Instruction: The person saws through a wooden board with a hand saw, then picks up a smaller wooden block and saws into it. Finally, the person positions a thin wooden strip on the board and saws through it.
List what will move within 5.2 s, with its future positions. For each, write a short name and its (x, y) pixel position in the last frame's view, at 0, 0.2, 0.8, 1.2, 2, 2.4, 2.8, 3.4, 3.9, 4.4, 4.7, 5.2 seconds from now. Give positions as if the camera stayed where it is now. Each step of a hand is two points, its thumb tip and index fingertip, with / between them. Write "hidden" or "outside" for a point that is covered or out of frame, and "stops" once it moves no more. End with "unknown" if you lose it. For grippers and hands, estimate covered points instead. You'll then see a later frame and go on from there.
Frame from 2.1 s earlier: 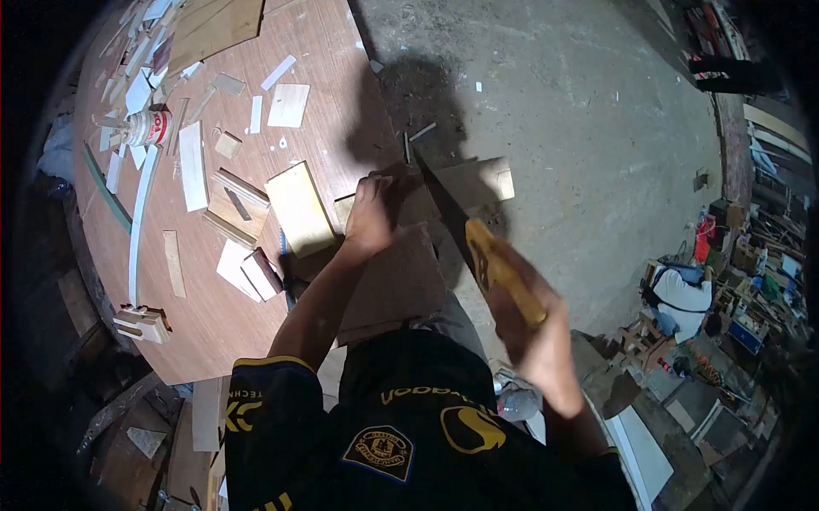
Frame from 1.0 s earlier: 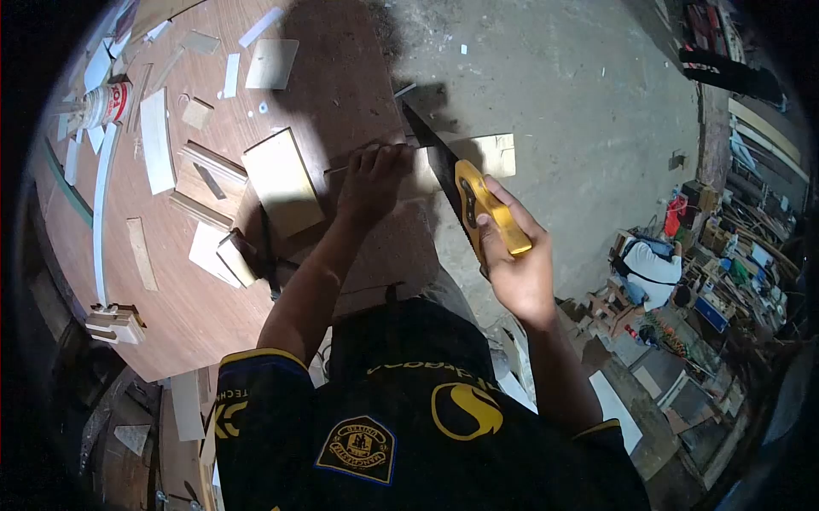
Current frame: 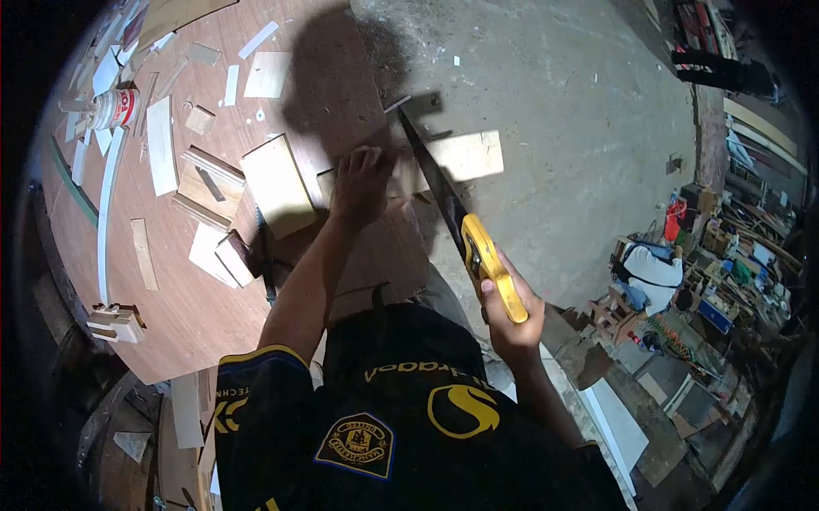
hand saw with yellow handle: (466, 224) (465, 214) (457, 198) (460, 199) (445, 168) (439, 170) (462, 215) (458, 206) (465, 193) (461, 192) (466, 185) (448, 160)
left hand: (387, 178)/(395, 151) (384, 177)/(393, 151) (381, 179)/(390, 155) (391, 182)/(392, 155) (390, 179)/(395, 155) (388, 180)/(391, 152) (382, 181)/(394, 155) (379, 174)/(390, 150) (391, 176)/(389, 152) (398, 180)/(390, 150) (405, 194)/(391, 150) (404, 190)/(395, 147)
right hand: (487, 286)/(494, 250) (483, 273)/(492, 234) (475, 245)/(482, 212) (482, 250)/(492, 211) (466, 200)/(472, 163) (452, 220)/(459, 183) (476, 269)/(488, 228) (477, 268)/(488, 222) (485, 238)/(493, 199) (480, 237)/(492, 198) (492, 214)/(495, 185) (464, 190)/(471, 155)

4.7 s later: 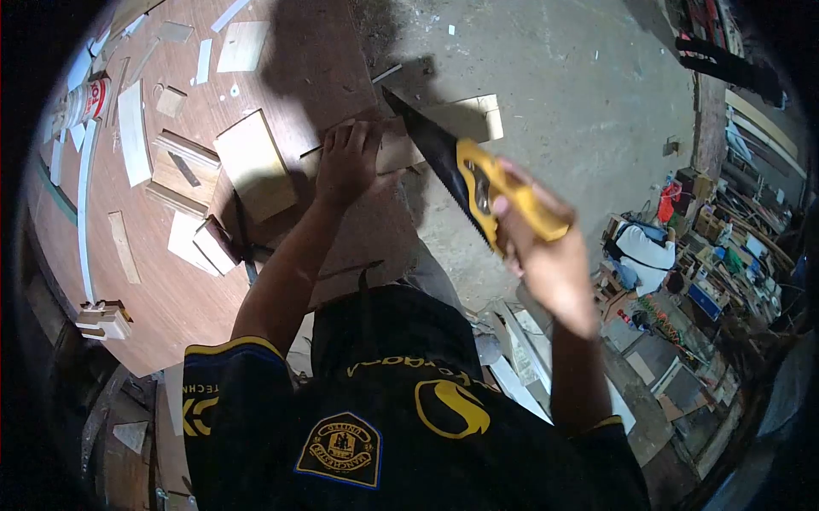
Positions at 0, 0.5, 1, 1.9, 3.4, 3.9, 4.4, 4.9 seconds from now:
hand saw with yellow handle: (466, 166) (446, 138) (440, 132) (438, 152) (449, 198) (558, 206) (532, 207) (496, 216)
grooved wooden board: (404, 141) (405, 136) (403, 136) (404, 134) (419, 133) (424, 132) (404, 141) (422, 162)
left hand: (394, 170)/(379, 123) (393, 166)/(383, 119) (383, 152)/(384, 125) (378, 161)/(377, 123) (397, 165)/(389, 119) (396, 163)/(378, 113) (399, 166)/(360, 131) (398, 177)/(393, 156)
right hand: (495, 202)/(499, 167) (464, 173)/(472, 132) (466, 155)/(467, 122) (457, 195)/(462, 162) (449, 231)/(465, 201) (555, 270)/(570, 241) (529, 277)/(539, 250) (505, 294)/(518, 265)

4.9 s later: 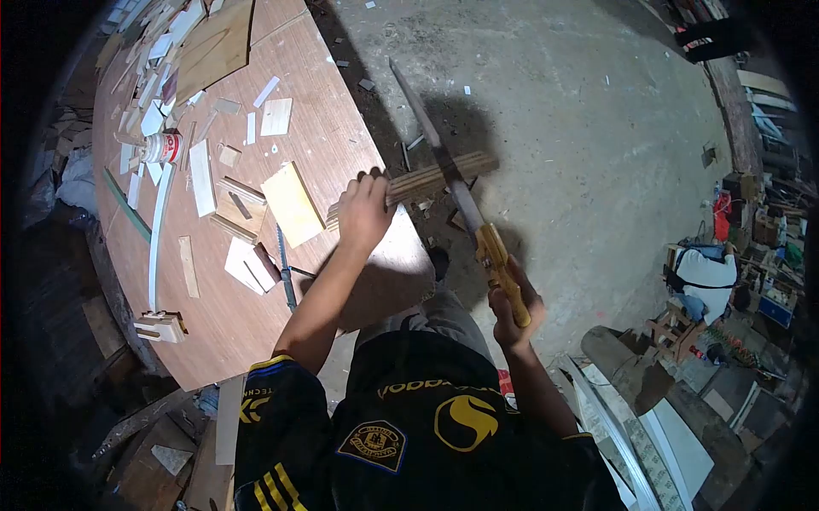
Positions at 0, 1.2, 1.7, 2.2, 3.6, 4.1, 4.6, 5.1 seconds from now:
hand saw with yellow handle: (471, 215) (475, 228) (484, 225) (485, 223) stops
left hand: (395, 202)/(385, 183) (408, 234)/(402, 211) (407, 228)/(409, 222) (412, 229)/(408, 221) (414, 223)/(408, 217) (413, 220)/(409, 211) (409, 222)/(396, 192) (403, 214)/(397, 189)
right hand: (495, 291)/(506, 260) (495, 293)/(505, 266) (502, 290)/(511, 265) (503, 286)/(514, 260) (511, 282)/(522, 256) (502, 285)/(511, 263) (501, 282)/(514, 256) (505, 288)/(516, 261)

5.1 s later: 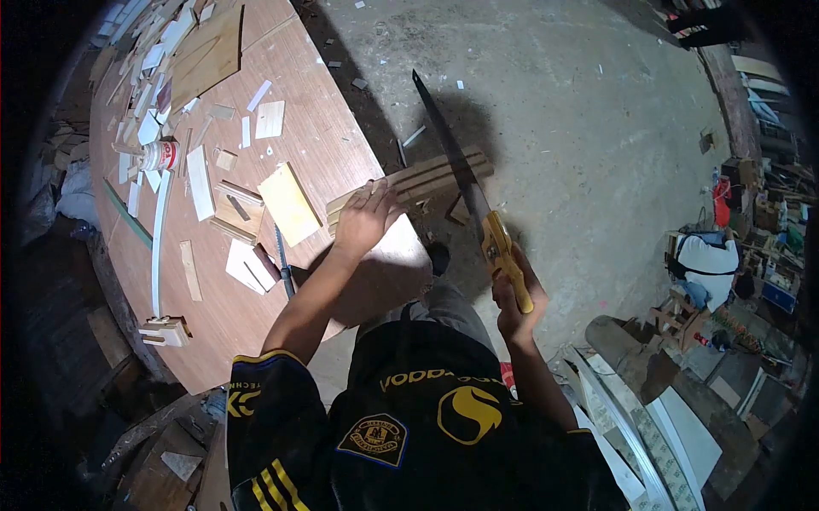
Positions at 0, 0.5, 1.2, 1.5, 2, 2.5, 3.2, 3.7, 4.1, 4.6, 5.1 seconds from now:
hand saw with yellow handle: (480, 207) (454, 210) (441, 218) (438, 217) (413, 197) (404, 184) (396, 180) (416, 191) (415, 182) (417, 207) (395, 174)
left hand: (397, 208)/(390, 184) (393, 183)/(379, 181) (402, 210)/(384, 175) (404, 208)/(382, 182) (410, 219)/(398, 177) (382, 206)/(385, 179) (383, 205)/(385, 180) (403, 220)/(387, 182) stops
right hand: (500, 276)/(511, 250) (484, 271)/(489, 240) (470, 274)/(477, 246) (461, 275)/(465, 244) (424, 240)/(428, 202) (416, 201)/(421, 179) (411, 209)/(415, 182) (434, 227)/(441, 201) (432, 205)/(440, 189) (434, 259)/(440, 225) (407, 215)/(417, 178)

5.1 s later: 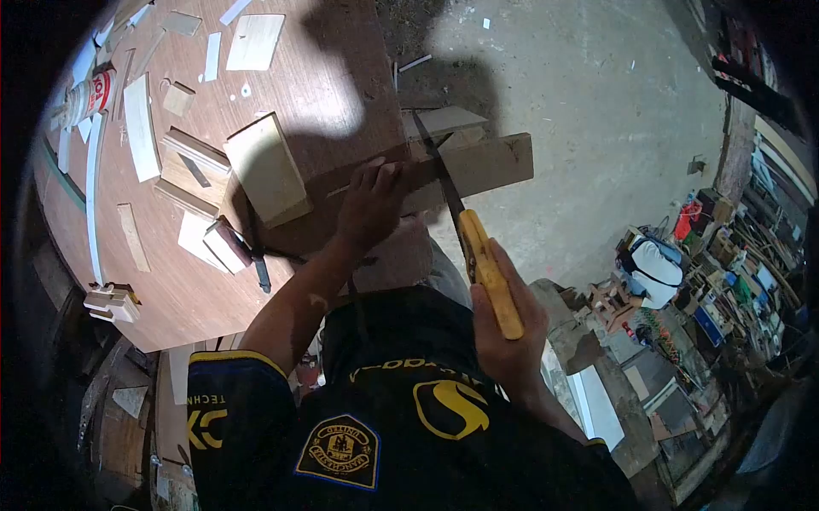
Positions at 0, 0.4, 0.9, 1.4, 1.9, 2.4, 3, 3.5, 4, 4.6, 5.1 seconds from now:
hand saw with yellow handle: (465, 220) (476, 215) (463, 181) (462, 179) (457, 177) (451, 170) (450, 196) (456, 207) (510, 282) (496, 308) (492, 320)
right hand: (476, 292)/(495, 241) (502, 269)/(512, 231) (480, 234)/(491, 195) (477, 219)/(486, 187) (471, 234)/(485, 194) (463, 220)/(479, 181) (456, 246)/(476, 216) (458, 262)/(471, 232) (522, 348)/(529, 313) (511, 370)/(524, 344) (507, 386)/(526, 349)

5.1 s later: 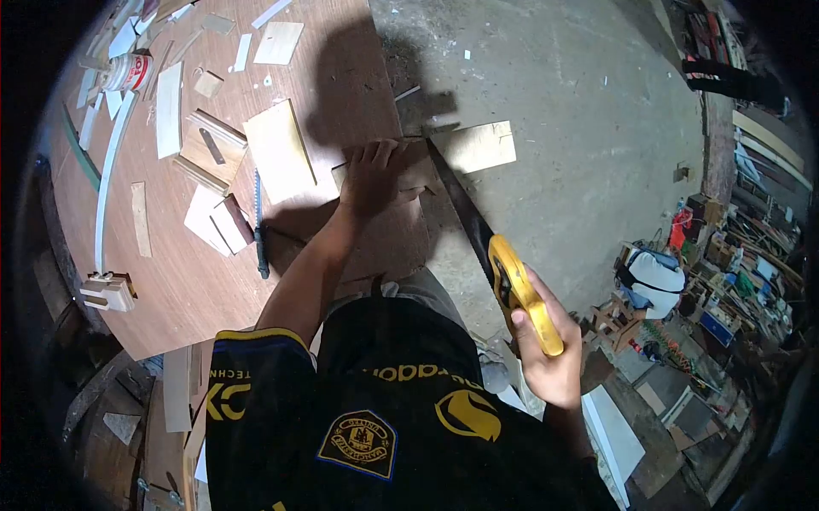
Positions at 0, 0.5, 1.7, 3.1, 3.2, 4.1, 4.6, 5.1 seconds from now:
hand saw with yellow handle: (488, 243) (488, 187) (457, 152) (445, 142) (442, 141) (441, 141) (458, 176) (516, 279)
left hand: (416, 190)/(410, 139) (407, 179)/(404, 144) (411, 190)/(405, 150) (394, 170)/(402, 143) (397, 172)/(403, 142) (410, 186)/(408, 143) stops
right hand: (515, 315)/(528, 276) (527, 234)/(533, 196) (488, 199)/(487, 160) (452, 159)/(453, 138) (448, 165)/(451, 144) (453, 185)/(462, 148) (461, 235)/(478, 211) (541, 337)/(552, 310)

